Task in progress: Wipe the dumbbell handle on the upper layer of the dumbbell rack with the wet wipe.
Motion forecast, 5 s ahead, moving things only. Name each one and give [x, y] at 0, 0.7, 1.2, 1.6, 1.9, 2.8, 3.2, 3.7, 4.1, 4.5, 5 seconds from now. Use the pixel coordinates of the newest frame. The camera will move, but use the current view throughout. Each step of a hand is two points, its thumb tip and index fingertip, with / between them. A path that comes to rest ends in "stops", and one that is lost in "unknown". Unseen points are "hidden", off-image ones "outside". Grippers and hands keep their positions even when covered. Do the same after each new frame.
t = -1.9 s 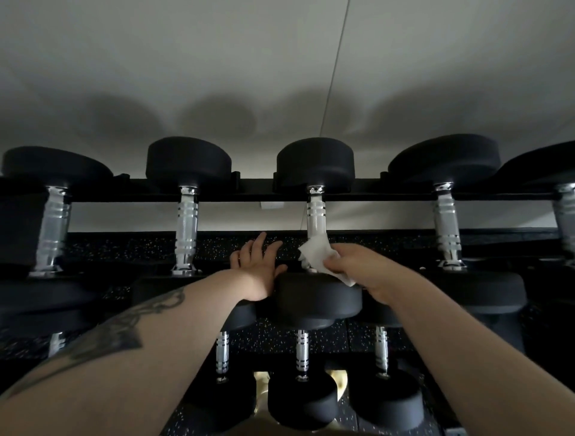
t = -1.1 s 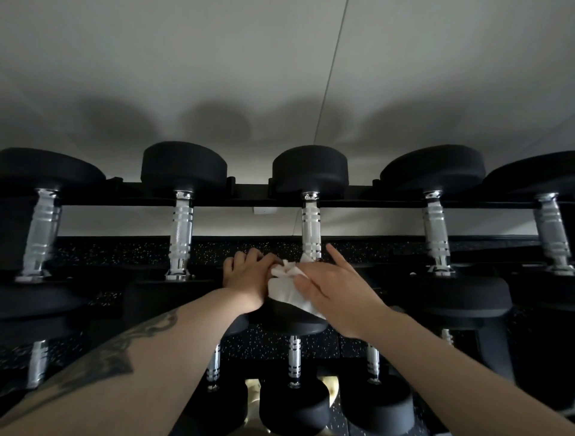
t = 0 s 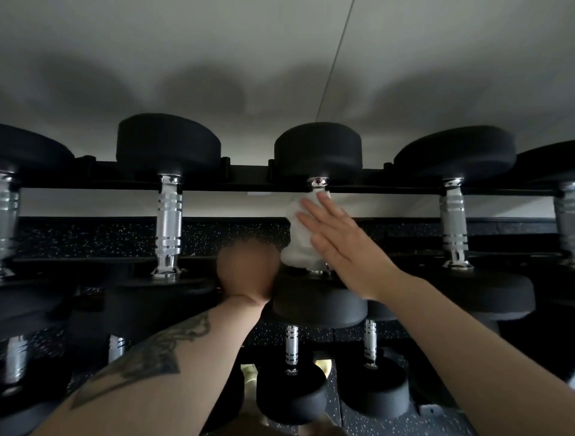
white wet wipe: [301, 236] [318, 201] [315, 197] [308, 195] [322, 193] [313, 195] [326, 232] [318, 261] [270, 279] [314, 263] [305, 208]
left hand: [266, 249]/[261, 265] [269, 254]/[262, 259] [273, 249]/[264, 252] [270, 253]/[264, 256] [274, 247]/[265, 255] [271, 246]/[265, 257] [271, 246]/[264, 257] [273, 248]/[266, 259] [274, 254]/[268, 250] [273, 245]/[268, 251] [273, 248]/[265, 260]
right hand: [311, 233]/[298, 207] [328, 187]/[315, 191] [325, 189]/[314, 195] [309, 190]/[321, 187] [329, 181]/[319, 195] [303, 183]/[320, 192] [329, 216]/[329, 231] [338, 262]/[328, 249] [272, 278]/[280, 267] [326, 258]/[318, 254] [326, 215]/[311, 192]

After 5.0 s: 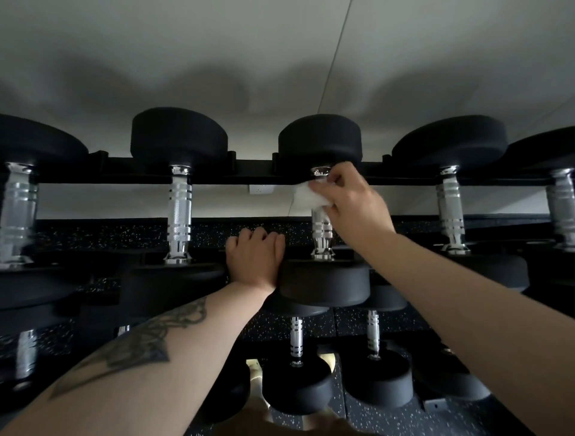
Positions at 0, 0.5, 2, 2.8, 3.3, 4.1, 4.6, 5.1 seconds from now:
white wet wipe: [308, 196] [309, 224] [456, 239] [476, 242] [476, 239] [457, 241] [448, 240] [453, 175]
left hand: [277, 237]/[270, 250] [280, 235]/[273, 241] [381, 252]/[374, 228] [395, 240]/[378, 235] [385, 241]/[379, 228] stops
right hand: [329, 202]/[314, 181] [332, 218]/[318, 217] [464, 239]/[450, 243] [484, 240]/[480, 254] [478, 243]/[472, 237] [458, 242]/[467, 233] [462, 247]/[455, 248] [467, 188]/[449, 173]

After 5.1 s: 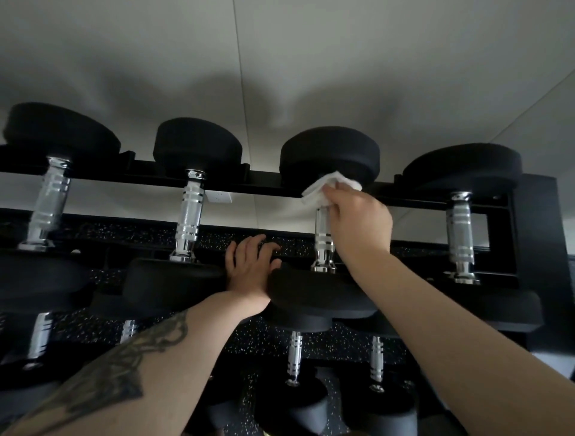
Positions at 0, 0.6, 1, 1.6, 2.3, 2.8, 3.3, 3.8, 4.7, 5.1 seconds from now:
white wet wipe: [325, 187] [316, 196] [317, 189] [317, 207] [315, 196] [318, 200] [324, 228] [332, 235] [307, 230] [318, 205]
right hand: [336, 201]/[324, 186] [336, 193]/[316, 188] [337, 197]/[324, 188] [330, 224]/[307, 209] [339, 189]/[316, 188] [335, 187]/[323, 198] [326, 244]/[317, 235] [327, 233]/[319, 228] [315, 235]/[311, 228] [327, 214]/[318, 212]

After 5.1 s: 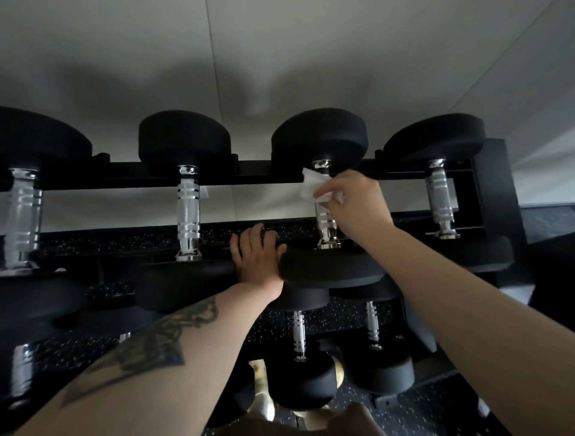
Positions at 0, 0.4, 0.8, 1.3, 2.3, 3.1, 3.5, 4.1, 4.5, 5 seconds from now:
white wet wipe: [316, 186] [345, 224] [486, 209] [446, 218] [455, 223] [464, 207] [444, 218] [432, 179] [424, 177] [411, 173]
left hand: [282, 240]/[273, 233] [274, 239]/[280, 235] [412, 256]/[419, 228] [388, 262]/[391, 216] [402, 248]/[377, 231] [391, 251]/[386, 221] [386, 253]/[385, 222] [399, 247]/[380, 225] [383, 256]/[380, 225] [386, 249]/[382, 221]
right hand: [327, 194]/[317, 193] [351, 234]/[344, 227] [495, 218]/[492, 200] [459, 230]/[448, 224] [457, 235]/[441, 219] [470, 208]/[462, 193] [455, 235]/[437, 228] [445, 181]/[437, 175] [442, 177]/[430, 172] [434, 172]/[423, 173]

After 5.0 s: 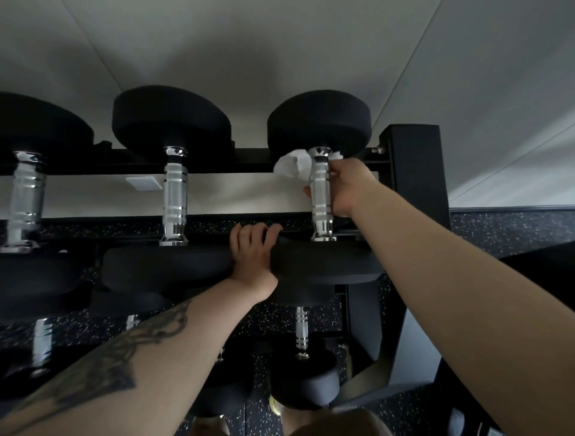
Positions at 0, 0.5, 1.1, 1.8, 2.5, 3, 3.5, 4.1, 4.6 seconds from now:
white wet wipe: [298, 165] [306, 173] [326, 159] [325, 226] [337, 222] [304, 169] [311, 223] [335, 221] [344, 226]
left hand: [279, 250]/[277, 218] [275, 259]/[276, 226] [272, 261]/[274, 233] [279, 252]/[273, 231] [277, 258]/[275, 232] [275, 251]/[276, 219] [279, 255]/[279, 214] [276, 259]/[278, 213] [272, 298]/[270, 254]
right hand: [327, 164]/[312, 164] [315, 168]/[309, 165] [326, 161]/[328, 159] [327, 228]/[319, 218] [335, 237]/[325, 229] [311, 170]/[305, 164] [312, 223]/[322, 219] [337, 224]/[344, 235] [351, 230]/[352, 251]

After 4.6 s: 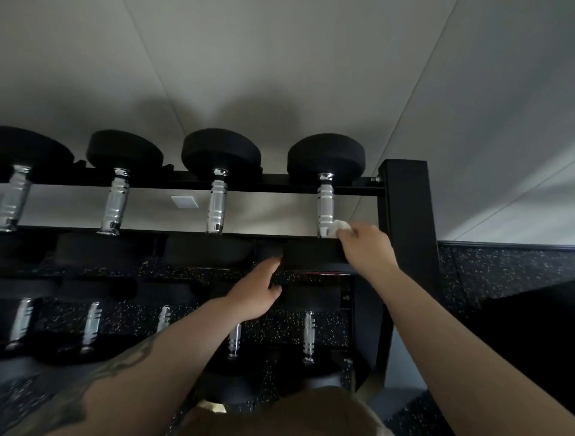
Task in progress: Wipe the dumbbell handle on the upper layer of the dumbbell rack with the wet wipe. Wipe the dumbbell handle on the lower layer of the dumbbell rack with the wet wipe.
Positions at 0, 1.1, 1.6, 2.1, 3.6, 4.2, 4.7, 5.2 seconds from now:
white wet wipe: [339, 228] [324, 435] [317, 354] [314, 357] [304, 333] [302, 323] [302, 329] [307, 323]
left hand: [282, 285]/[283, 252] [247, 418]/[256, 390] [291, 372]/[291, 358] [293, 375]/[294, 362] [296, 366]/[300, 364] [295, 365]/[299, 363] [293, 365]/[297, 362] [285, 365]/[279, 357]
right hand: [344, 231]/[344, 247] outside/[328, 425] [323, 358]/[323, 356] [316, 360]/[317, 357] [318, 326]/[305, 328] [302, 309]/[313, 312] [304, 315]/[312, 317] [309, 320]/[309, 330]

